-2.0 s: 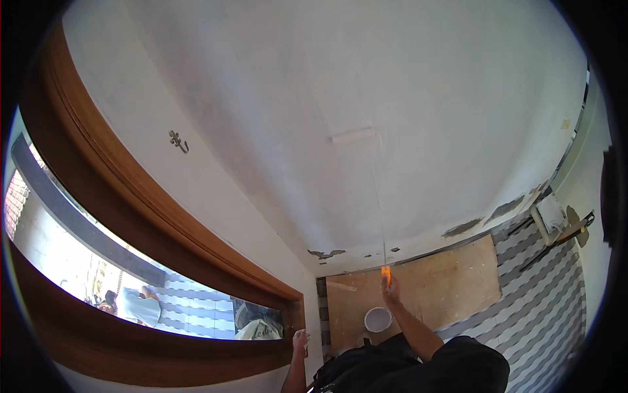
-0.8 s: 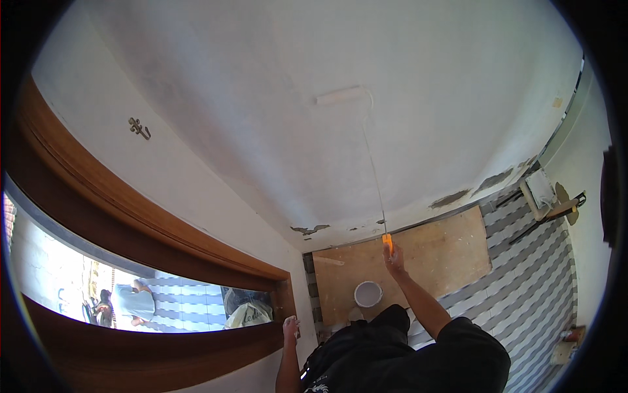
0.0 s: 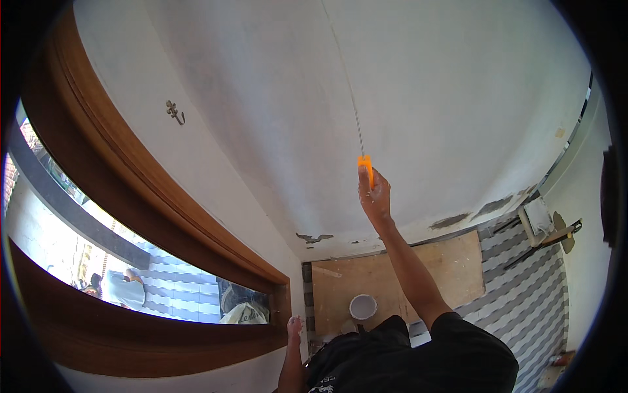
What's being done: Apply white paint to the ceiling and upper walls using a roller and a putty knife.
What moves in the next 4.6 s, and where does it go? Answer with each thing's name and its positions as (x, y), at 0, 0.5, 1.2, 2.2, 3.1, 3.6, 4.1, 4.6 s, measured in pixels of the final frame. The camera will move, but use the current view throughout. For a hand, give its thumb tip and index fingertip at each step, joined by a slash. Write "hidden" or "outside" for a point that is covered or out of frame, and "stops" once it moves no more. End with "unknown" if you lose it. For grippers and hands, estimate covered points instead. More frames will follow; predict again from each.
long paint roller with orange handle: (348, 84) (352, 168) (359, 198) (316, 135) (309, 122) (372, 211) (434, 167) (356, 128)
left hand: (298, 316)/(299, 316) (290, 329)/(292, 328) (294, 323)/(297, 323) (296, 312)/(298, 312) (302, 308)/(305, 308) (298, 324)/(300, 324) (325, 312)/(327, 314) (323, 317)/(326, 318)
right hand: (363, 170)/(364, 183) (358, 242)/(358, 245) (363, 266)/(364, 267) (323, 218)/(324, 219) (319, 212)/(321, 216) (394, 279)/(396, 278) (470, 239)/(472, 245) (403, 199)/(408, 203)

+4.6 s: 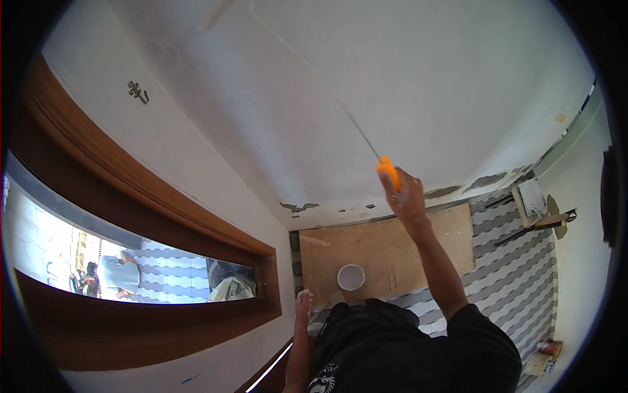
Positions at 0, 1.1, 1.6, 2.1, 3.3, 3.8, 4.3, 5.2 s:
long paint roller with orange handle: (329, 93) (248, 94) (265, 113) (294, 197) (356, 107) (356, 198) (346, 137) (377, 174)
left hand: (307, 292)/(310, 292) (287, 311)/(289, 309) (288, 318)/(291, 317) (287, 322)/(289, 322) (298, 306)/(299, 307) (297, 317)/(298, 317) (300, 317)/(302, 319) (301, 321)/(303, 322)
right hand: (382, 173)/(389, 176) (261, 176)/(267, 179) (277, 195)/(280, 197) (304, 258)/(307, 259) (354, 194)/(353, 204) (362, 257)/(362, 261) (348, 215)/(347, 219) (375, 244)/(375, 248)

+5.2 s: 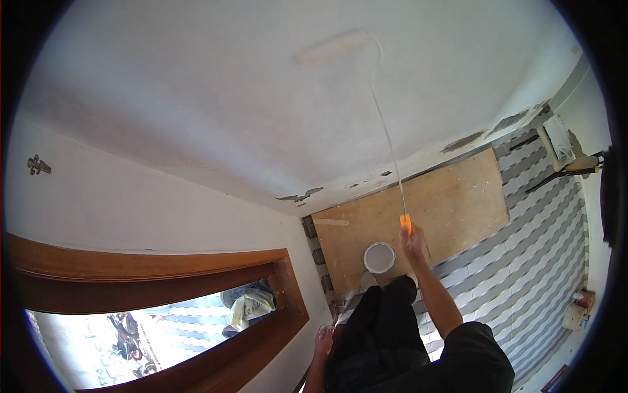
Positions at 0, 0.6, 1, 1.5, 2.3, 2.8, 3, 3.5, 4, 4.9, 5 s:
long paint roller with orange handle: (387, 136) (381, 168) (370, 121) (382, 161) (367, 149) (392, 185) (389, 171) (350, 165) (407, 230) (390, 265) (390, 263)
left hand: (330, 328)/(332, 328) (328, 329)/(332, 329) (325, 328)/(327, 327) (326, 329)/(329, 329) (327, 330)/(331, 329) (334, 331)/(337, 331) (337, 333)/(340, 332) (338, 337)/(340, 334) (338, 336)/(342, 334) (389, 352)/(389, 349) (390, 356)/(390, 352)
right hand: (401, 228)/(403, 232) (396, 240)/(395, 244) (383, 210)/(382, 217) (396, 234)/(396, 238) (391, 229)/(392, 229) (415, 250)/(416, 252) (414, 239)/(416, 239) (379, 234)/(380, 231) (440, 276)/(445, 283) (409, 275)/(419, 275) (405, 273)/(415, 274)

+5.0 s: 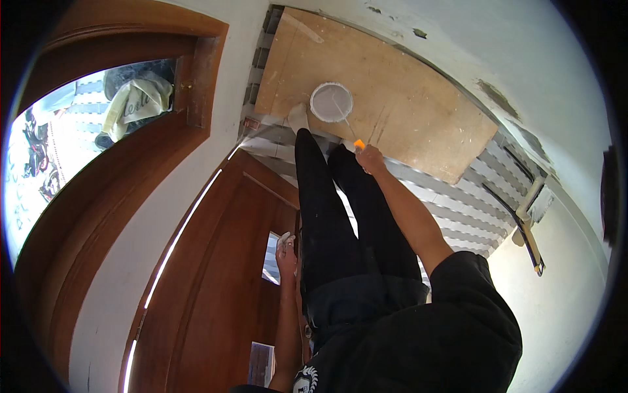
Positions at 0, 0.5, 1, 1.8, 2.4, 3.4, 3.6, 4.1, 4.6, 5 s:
long paint roller with orange handle: (346, 122) (349, 122) (347, 126) (347, 124) (362, 135) outside outside (371, 3) hidden outside
left hand: (289, 240)/(290, 234) (293, 237)/(294, 233) (285, 243)/(287, 237) (286, 243)/(287, 238) (284, 233)/(285, 225) (337, 115)/(348, 102) (354, 93)/(358, 75) (321, 122)/(318, 112) (370, 18)/(361, 6) (324, 112)/(321, 100)
right hand: (356, 147)/(364, 155) (358, 146)/(365, 156) (356, 151)/(365, 158) (355, 146)/(362, 154) (389, 168)/(399, 173) (395, 156)/(388, 156) (354, 97)/(358, 94) (315, 128)/(326, 122) (344, 37)/(370, 32) (316, 117)/(331, 108)

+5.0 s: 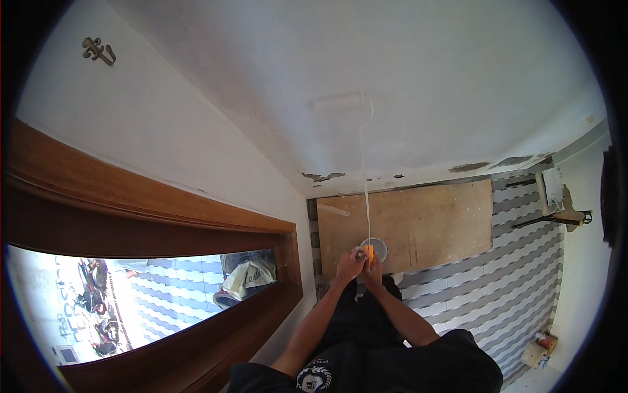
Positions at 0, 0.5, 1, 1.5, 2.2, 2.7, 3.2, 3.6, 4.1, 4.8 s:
long paint roller with orange handle: (365, 179) (360, 180) (365, 109) (365, 198) (337, 149) (276, 106) (331, 179) (343, 147) (339, 121) (348, 182)
left hand: (364, 254)/(361, 249) (360, 254)/(357, 250) (363, 211)/(359, 205) (365, 261)/(362, 258) (371, 231)/(371, 233) (304, 208)/(306, 202) (344, 255)/(343, 250) (340, 239)/(340, 235) (333, 223)/(335, 219) (359, 259)/(355, 254)
right hand: (362, 258)/(367, 251) (359, 256)/(361, 251) (361, 213)/(362, 207) (366, 263)/(367, 260) (374, 234)/(380, 229) (307, 209)/(314, 204) (345, 257)/(348, 257) (342, 242)/(345, 239) (339, 223)/(342, 217) (362, 260)/(362, 260)

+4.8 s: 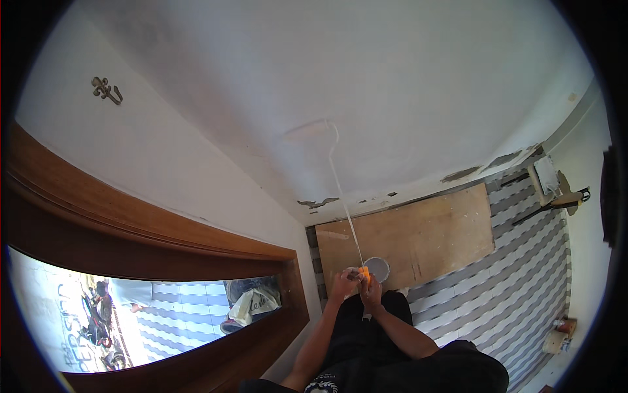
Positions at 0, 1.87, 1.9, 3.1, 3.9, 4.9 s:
long paint roller with orange handle: (344, 203) (417, 218) (418, 213) (426, 217) (445, 223) (452, 209)
left hand: (361, 276)/(358, 272) (399, 272)/(407, 268) (393, 269)/(398, 266) (332, 294)/(332, 301) (325, 294)/(326, 300) (321, 298)/(323, 303)
right hand: (364, 276)/(365, 276) (467, 291)/(468, 301) (473, 291)/(473, 300) (466, 277)/(465, 295) (486, 297)/(485, 286) (488, 259)/(487, 271)

